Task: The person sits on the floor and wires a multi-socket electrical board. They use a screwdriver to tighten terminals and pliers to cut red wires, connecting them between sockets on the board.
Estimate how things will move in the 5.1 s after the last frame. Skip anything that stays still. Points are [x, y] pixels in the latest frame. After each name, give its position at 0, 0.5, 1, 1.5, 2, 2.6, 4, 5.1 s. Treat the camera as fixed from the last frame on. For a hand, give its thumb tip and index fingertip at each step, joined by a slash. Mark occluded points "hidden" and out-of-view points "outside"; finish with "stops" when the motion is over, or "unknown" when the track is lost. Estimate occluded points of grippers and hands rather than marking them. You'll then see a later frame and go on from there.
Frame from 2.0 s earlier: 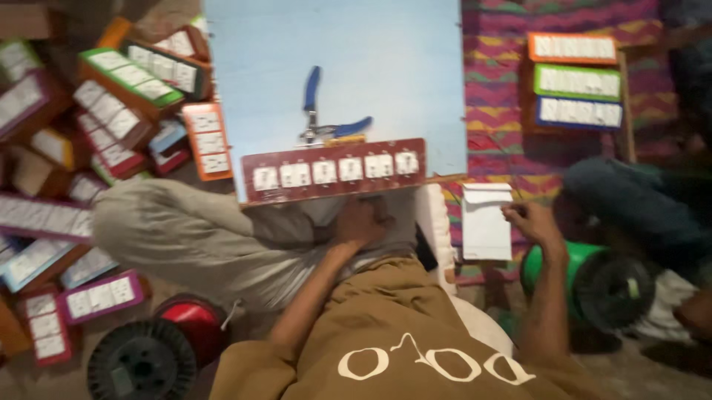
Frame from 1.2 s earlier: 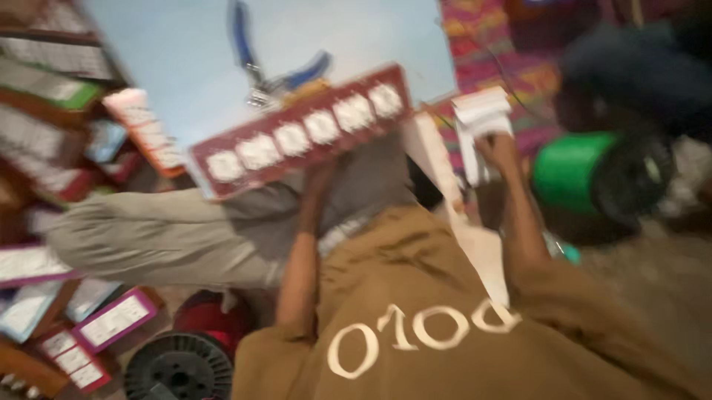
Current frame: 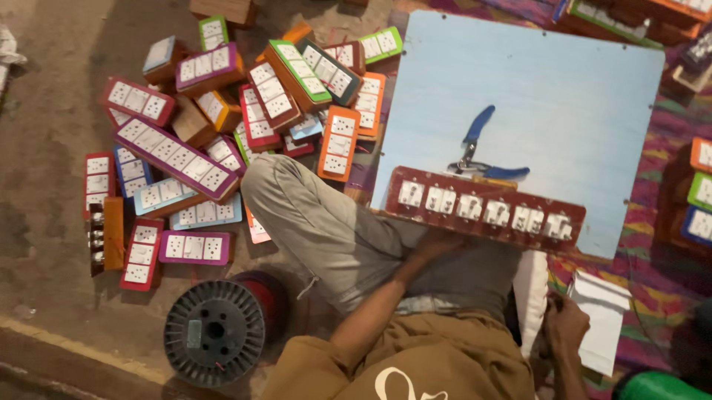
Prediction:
left hand: [475, 236]/[471, 217] [474, 239]/[469, 216] [479, 246]/[475, 238] [476, 240]/[474, 224] [478, 236]/[477, 221] [478, 234]/[473, 214] [354, 257]/[344, 240] [299, 302]/[284, 290]
right hand: [547, 293]/[551, 286] [611, 281]/[610, 287] [656, 274]/[650, 272] [597, 229]/[601, 231] [473, 222]/[480, 208] [458, 214]/[467, 201] [466, 222]/[468, 247] [419, 293]/[429, 299]

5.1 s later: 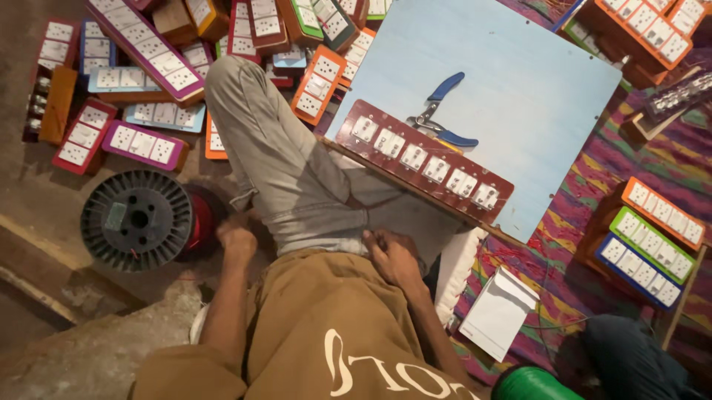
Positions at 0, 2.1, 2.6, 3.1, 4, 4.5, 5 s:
blue-handled pliers: [438, 113] [438, 113] [438, 113] [438, 113] [438, 113] [522, 106] [467, 231]
red wire: hidden [353, 317] [303, 284] [250, 261] [249, 259] [255, 263] [274, 262]
right hand: [366, 233]/[374, 243] [626, 307]/[612, 310] outside/[704, 340] [436, 243]/[438, 246] [496, 163]/[497, 169] [527, 115]/[530, 117] [448, 235]/[457, 210]

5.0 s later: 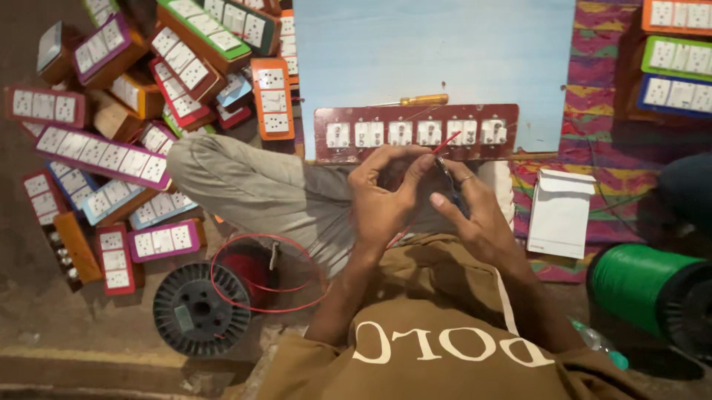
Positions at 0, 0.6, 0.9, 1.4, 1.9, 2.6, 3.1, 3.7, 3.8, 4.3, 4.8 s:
blue-handled pliers: [451, 187] [436, 212] [426, 202] [452, 92] [443, 15] stops
red wire: [284, 307] [265, 305] [265, 300] [268, 310] [272, 306] [268, 304] [272, 304] [268, 300] [270, 302] [279, 297] [276, 281]
left hand: [428, 160]/[423, 154] [405, 202]/[393, 200] [401, 189]/[370, 200] [388, 154]/[390, 151] [421, 160]/[421, 151] [451, 191]/[431, 186] [447, 177]/[424, 183] [445, 191]/[459, 176] [450, 192]/[465, 173] [416, 144]/[417, 138] [434, 108]/[422, 108]
right hand: [436, 198]/[436, 166] [425, 221]/[419, 190] [417, 224]/[408, 192] [429, 117]/[451, 59] [449, 135]/[439, 136] [445, 164]/[456, 156] [579, 110]/[607, 84] [497, 180]/[502, 175] [506, 182]/[513, 180] [638, 192]/[614, 195] [553, 185]/[554, 185]

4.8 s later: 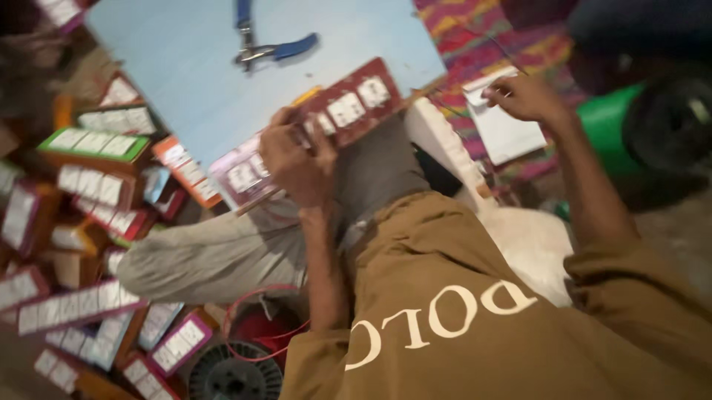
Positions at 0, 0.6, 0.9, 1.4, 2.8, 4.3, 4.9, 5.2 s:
red wire: [267, 353] [287, 331] [283, 331] [276, 342] [281, 346] stops
left hand: [313, 117]/[302, 125] [322, 108]/[319, 125] [320, 115]/[321, 120] [325, 116]/[325, 118] [338, 114]/[329, 112] stops
right hand: [486, 96]/[489, 95] [471, 123]/[472, 115] [470, 119]/[474, 114] [482, 99]/[487, 102] [376, 106]/[390, 99] [384, 108]/[396, 93] [391, 104]/[394, 95] [379, 106]/[391, 95]

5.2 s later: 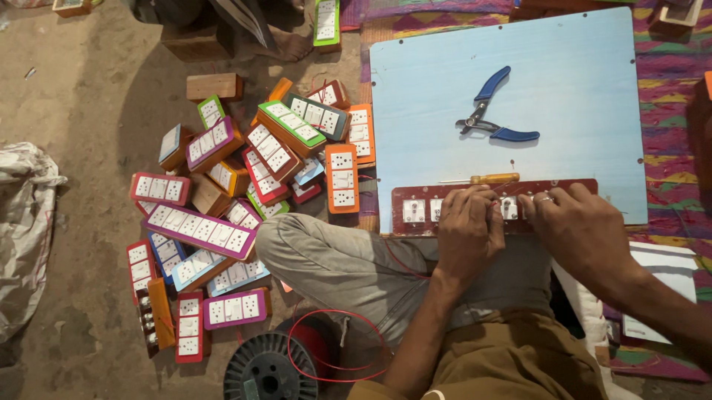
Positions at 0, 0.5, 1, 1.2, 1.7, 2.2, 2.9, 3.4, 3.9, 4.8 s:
yellow-handled screwdriver: [489, 179] [489, 179] [489, 179] [489, 179] [489, 179] [485, 185] [564, 235] [635, 220] [593, 222] [562, 227]
red wire: [343, 376] [339, 367] [351, 371] [358, 370] [361, 376] [359, 388] [356, 374] [352, 361] stops
left hand: [497, 203]/[491, 200] [502, 202]/[494, 194] [481, 201]/[485, 197] [479, 212]/[485, 209] [466, 224]/[463, 216] [475, 237]/[474, 228] [483, 239]/[488, 221] [469, 224]/[466, 214] [463, 232]/[469, 213] [483, 224]/[480, 212]
right hand: [528, 212]/[542, 208] [538, 215]/[543, 210] [564, 179]/[558, 197] [567, 177]/[562, 189] [550, 206]/[558, 203] [492, 185]/[489, 177] [526, 233]/[527, 218] [592, 204]/[598, 213] [555, 205]/[565, 212] [529, 219]/[533, 206]

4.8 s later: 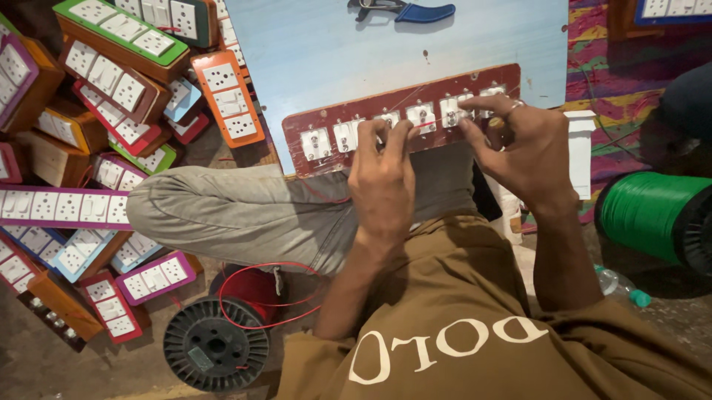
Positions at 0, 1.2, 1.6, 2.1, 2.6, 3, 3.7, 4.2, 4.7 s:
yellow-handled screwdriver: [497, 127] [466, 113] [476, 110] [564, 114] [544, 133] [540, 133] [541, 138] [542, 143] [551, 139]
red wire: [274, 322] [280, 317] [328, 275] hidden hidden hidden hidden hidden hidden
left hand: [410, 136]/[405, 122] [424, 128]/[419, 116] [454, 132]/[464, 97] [457, 129]/[467, 111] [463, 134]/[464, 116] [452, 137]/[453, 119] [461, 133]/[460, 116] [455, 130]/[454, 111] [458, 135]/[451, 119]
right hand: [462, 121]/[466, 104] [456, 119]/[467, 107] [464, 122]/[476, 99] [548, 111]/[546, 72] [509, 133]/[551, 117] [506, 145]/[528, 116] [517, 142]/[543, 124] [498, 148]/[533, 110] [509, 139]/[543, 107]

